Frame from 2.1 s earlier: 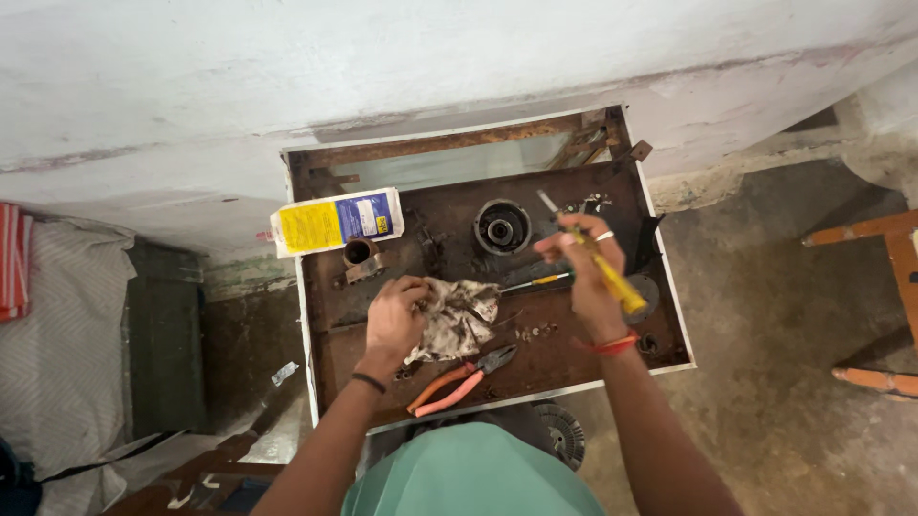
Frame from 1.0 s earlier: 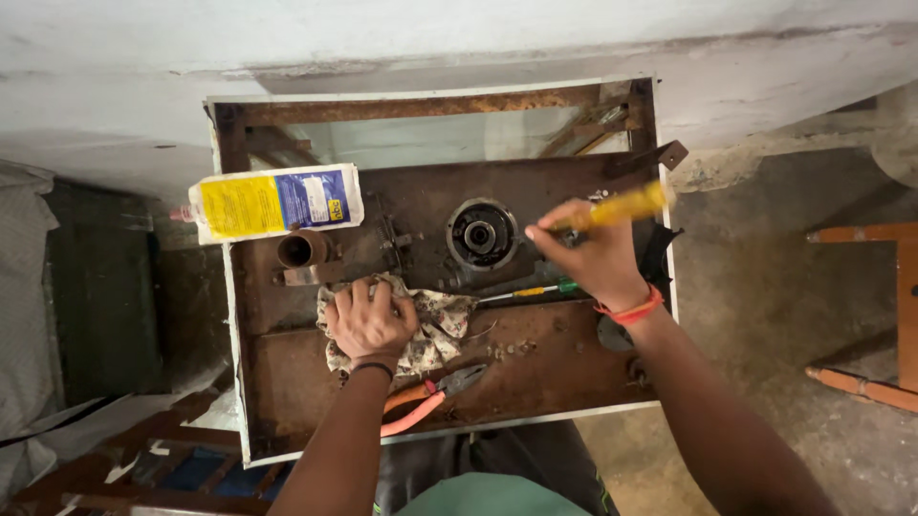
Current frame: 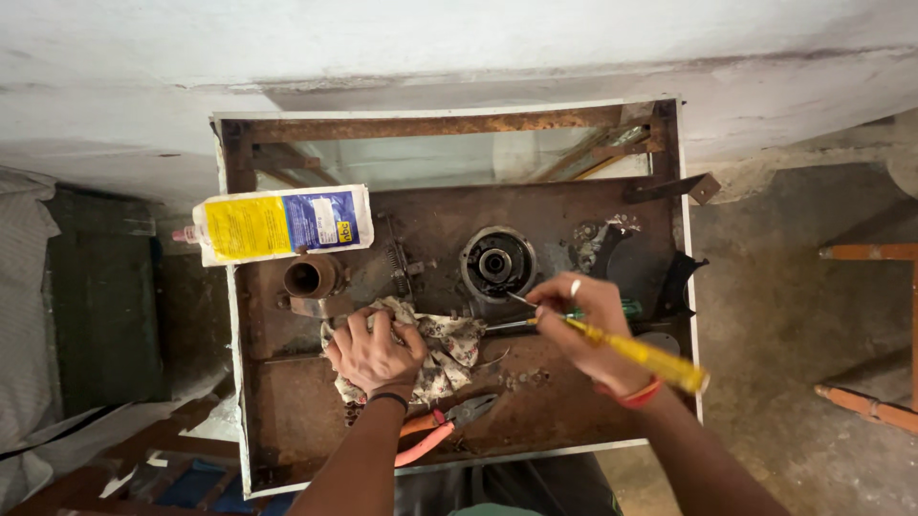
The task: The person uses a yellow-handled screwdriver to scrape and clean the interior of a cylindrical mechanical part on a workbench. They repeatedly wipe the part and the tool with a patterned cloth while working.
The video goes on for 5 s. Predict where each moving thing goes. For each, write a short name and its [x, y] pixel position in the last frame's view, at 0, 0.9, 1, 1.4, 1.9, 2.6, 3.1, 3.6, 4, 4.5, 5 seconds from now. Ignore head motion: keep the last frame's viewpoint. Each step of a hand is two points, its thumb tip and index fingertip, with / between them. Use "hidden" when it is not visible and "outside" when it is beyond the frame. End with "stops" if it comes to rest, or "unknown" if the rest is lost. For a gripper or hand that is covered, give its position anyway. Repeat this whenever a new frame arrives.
yellow-handled screwdriver: [602, 337] [593, 243] [592, 241] [588, 245] [579, 244] [581, 231] [592, 233] [580, 244] [587, 248] [581, 269] [582, 271]
right hand: [537, 309]/[533, 302] [537, 269]/[543, 262] [538, 268]/[543, 262] [529, 272]/[533, 266] [531, 270]/[534, 267] [531, 258]/[542, 268] [545, 249]/[550, 266] [527, 265]/[530, 272] [535, 259]/[533, 260] [533, 274]/[531, 269] [537, 276]/[527, 278]

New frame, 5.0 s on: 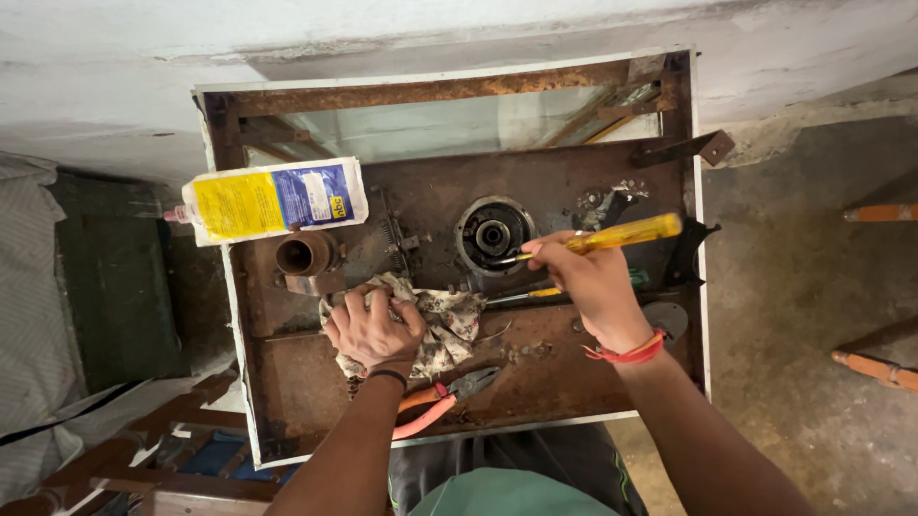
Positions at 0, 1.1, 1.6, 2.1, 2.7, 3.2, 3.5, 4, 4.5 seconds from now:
yellow-handled screwdriver: [587, 242] [606, 260] [600, 254] [576, 261] [594, 260] [512, 325] [507, 325] [622, 322] [680, 299]
left hand: [394, 301]/[387, 297] [399, 299]/[392, 295] [401, 299]/[393, 294] [400, 299]/[392, 295] [400, 298]/[393, 294] [356, 305]/[365, 281] [423, 356]/[427, 314] [419, 322]/[418, 312] [414, 307]/[408, 286]
right hand: [540, 248]/[530, 250] [559, 254]/[549, 250] [554, 250]/[542, 246] [530, 256]/[523, 249] [565, 259]/[554, 258] [478, 325]/[471, 315] [476, 324]/[469, 318] [578, 305]/[570, 297] [639, 276]/[628, 267]

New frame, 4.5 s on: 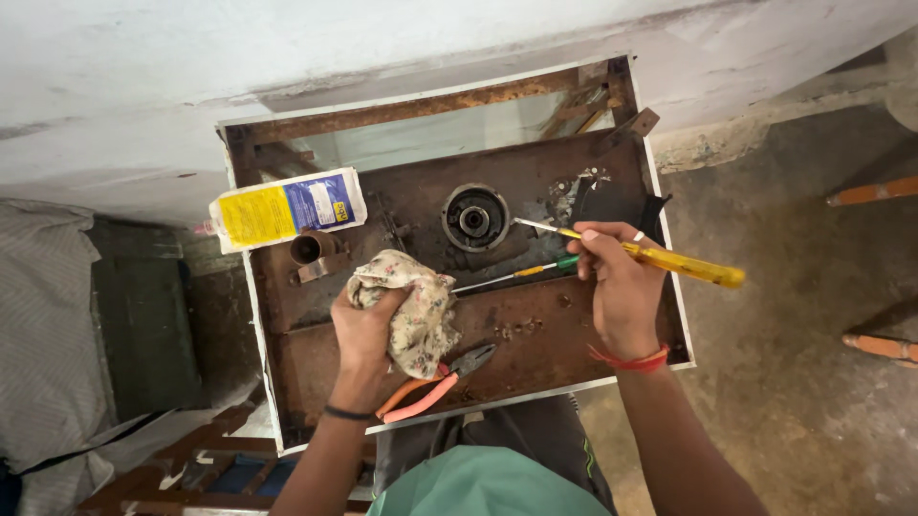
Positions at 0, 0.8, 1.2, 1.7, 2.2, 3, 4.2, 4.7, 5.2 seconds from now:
yellow-handled screwdriver: [628, 249] [584, 242] [550, 220] [523, 207] [550, 202] [558, 190] [495, 299] [596, 212] [582, 229]
left hand: [401, 285]/[395, 268] [421, 290]/[401, 296] [422, 305]/[404, 299] [423, 304]/[403, 298] [424, 305]/[405, 298] [424, 304]/[406, 296] [433, 307]/[433, 307] [442, 310]/[429, 312] [442, 309]/[425, 312]
right hand: [591, 233]/[582, 227] [546, 229]/[547, 222] [518, 215]/[520, 207] [488, 202]/[488, 197] [518, 201]/[514, 197] [536, 192]/[530, 195] [465, 304]/[462, 308] [557, 215]/[557, 202] [543, 220]/[551, 225]

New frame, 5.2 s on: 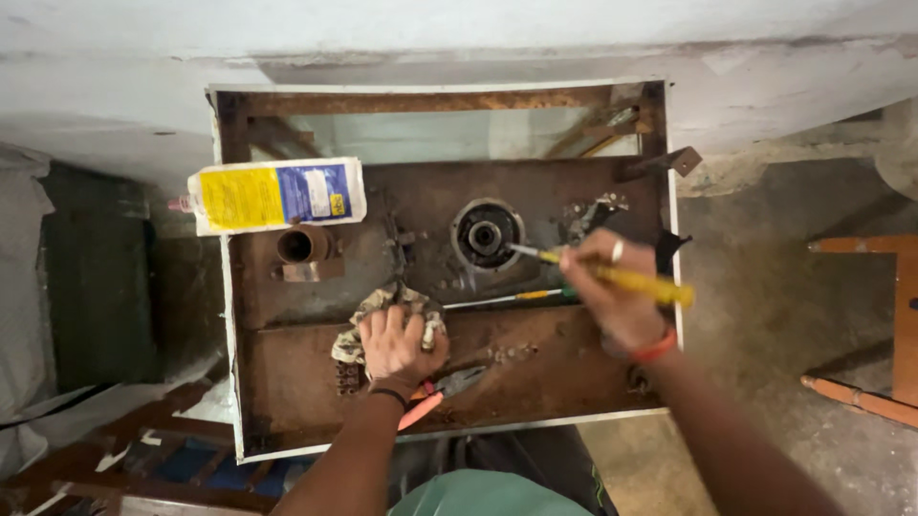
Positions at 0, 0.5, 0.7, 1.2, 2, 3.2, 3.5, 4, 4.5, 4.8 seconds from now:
yellow-handled screwdriver: [601, 272] [563, 355] [626, 325] [560, 327] [567, 345] stops
stained patterned cloth: [390, 325] [393, 324] [394, 327] [429, 355] [556, 253] [522, 219] [501, 227] [496, 230] [502, 221] [517, 245]
left hand: [436, 329]/[418, 331] [439, 328]/[421, 328] [443, 325]/[422, 332] [401, 294]/[402, 300] [399, 309]/[386, 294] [210, 313]/[193, 319] [214, 313]/[202, 318] [215, 308]/[211, 314] [218, 306]/[219, 315] [216, 308]/[220, 315]
right hand: [561, 256]/[569, 262] [543, 328]/[546, 324] [609, 300]/[601, 308] [562, 333]/[578, 334] [536, 257]/[551, 222] [496, 224]/[508, 213] [477, 257]/[480, 241] [468, 253]/[467, 233] [505, 235]/[502, 206] [508, 263]/[526, 236]

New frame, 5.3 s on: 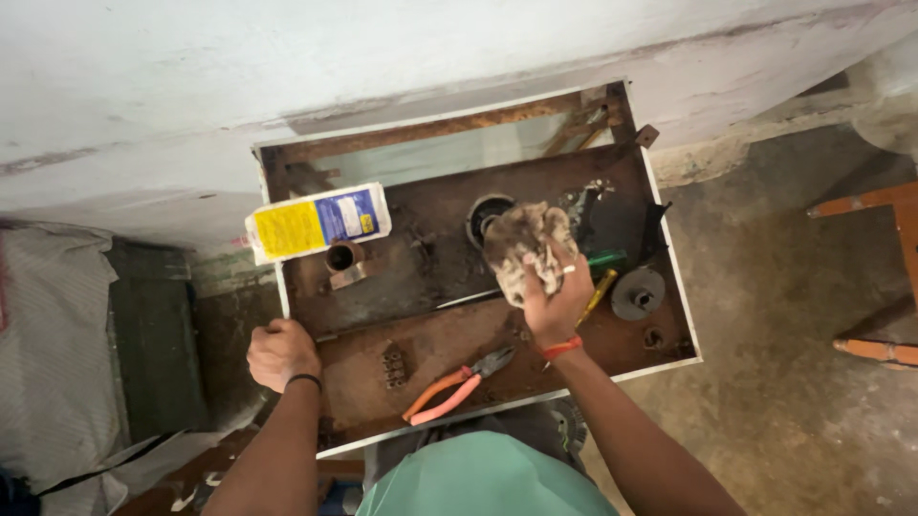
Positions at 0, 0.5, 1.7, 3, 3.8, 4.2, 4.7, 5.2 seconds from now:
yellow-handled screwdriver: [582, 317] [582, 317] [582, 317] [582, 317] [582, 317] [582, 317] [580, 316] [621, 226]
stained patterned cloth: [529, 251] [534, 262] [430, 328] [446, 335] [446, 339] [456, 343] [462, 338] [461, 316]
left hand: [271, 326]/[276, 336] [272, 327]/[277, 337] [269, 326]/[273, 335] [423, 312]/[419, 313] [421, 307]/[420, 307] [480, 329]/[454, 304] [448, 304]/[439, 304] [424, 286]/[422, 288]
right hand: [523, 266]/[539, 246] [534, 270]/[552, 251] [424, 359]/[421, 304] [433, 335]/[417, 312] [454, 343]/[443, 309] [529, 332]/[558, 328] [558, 335]/[575, 342] [570, 254]/[583, 244]

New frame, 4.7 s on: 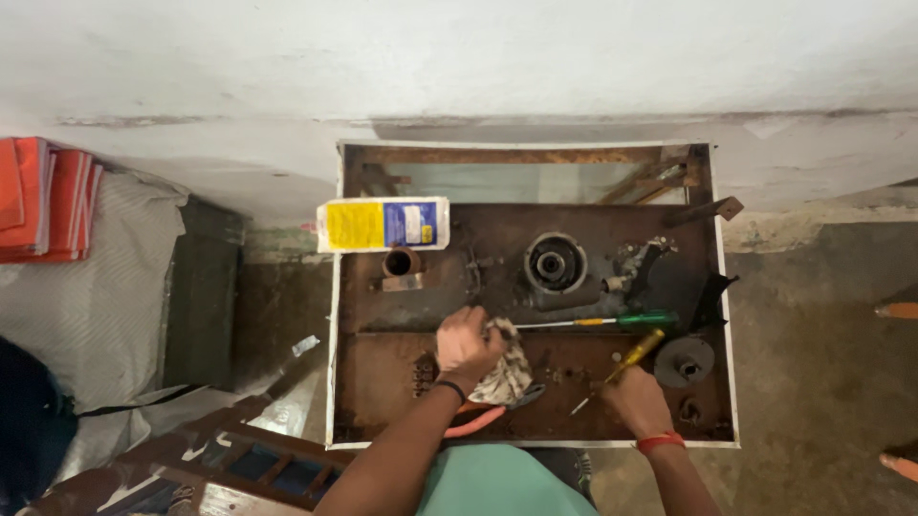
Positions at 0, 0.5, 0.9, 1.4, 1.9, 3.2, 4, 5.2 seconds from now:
yellow-handled screwdriver: [620, 370] [688, 291] [668, 255] [658, 324] [643, 328] [621, 322] [619, 335] [600, 366]
stained patterned cloth: [496, 364] [500, 342] stops
left hand: [490, 327]/[481, 325] [470, 305]/[467, 305] [469, 301]/[464, 304] [471, 302]/[457, 287] [473, 300]/[461, 292] stops
right hand: [593, 383]/[609, 395] [627, 308]/[643, 300] [608, 269]/[625, 265] [593, 291]/[592, 282] [588, 287]/[588, 282] [586, 282]/[588, 282] [585, 286]/[587, 288] [582, 303]/[588, 298]

